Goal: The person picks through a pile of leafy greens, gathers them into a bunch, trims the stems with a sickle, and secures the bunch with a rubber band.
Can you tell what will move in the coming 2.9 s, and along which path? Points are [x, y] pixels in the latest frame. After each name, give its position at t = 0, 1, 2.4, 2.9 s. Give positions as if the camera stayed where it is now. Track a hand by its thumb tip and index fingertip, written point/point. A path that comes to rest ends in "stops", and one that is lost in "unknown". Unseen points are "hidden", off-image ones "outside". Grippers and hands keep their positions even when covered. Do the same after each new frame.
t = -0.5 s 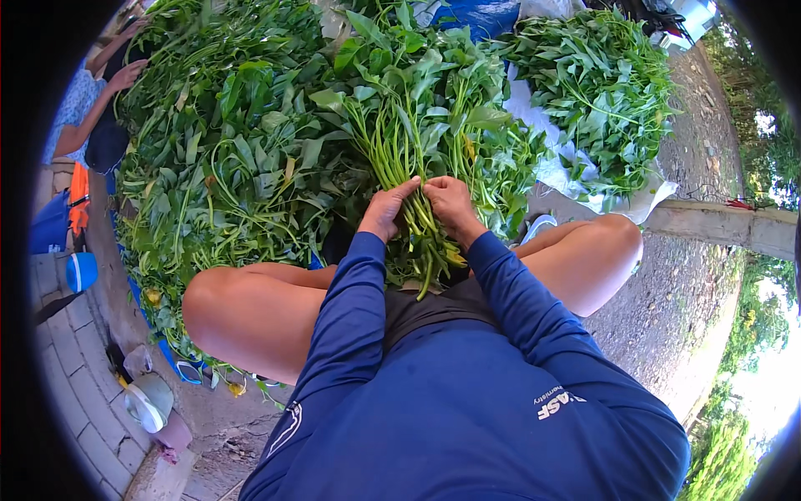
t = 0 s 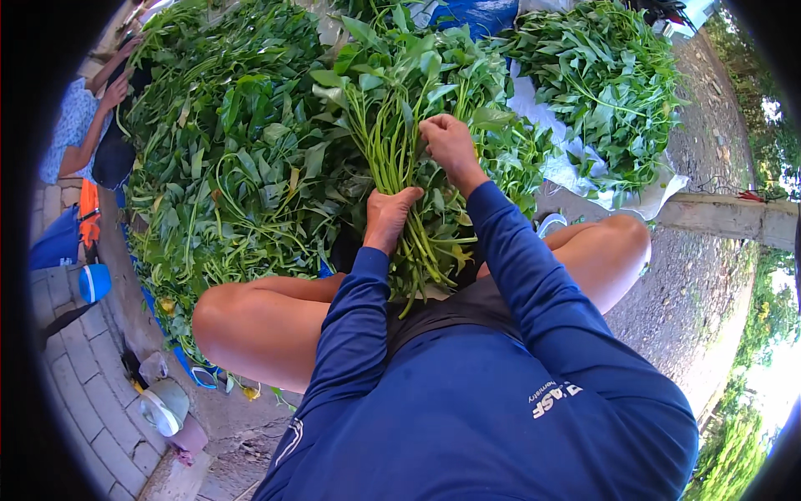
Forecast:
bunch of leafy greens: [390, 169] [397, 160] [324, 152] [346, 151]
single leafy green stem: hidden hidden [478, 28] [466, 87]
left hand: [419, 192]/[413, 188] [416, 197]/[401, 188] [355, 177]/[351, 170] [374, 179]/[368, 172]
right hand: [421, 126]/[424, 129] [419, 137]/[410, 131] [483, 62]/[480, 54] [470, 115]/[460, 108]

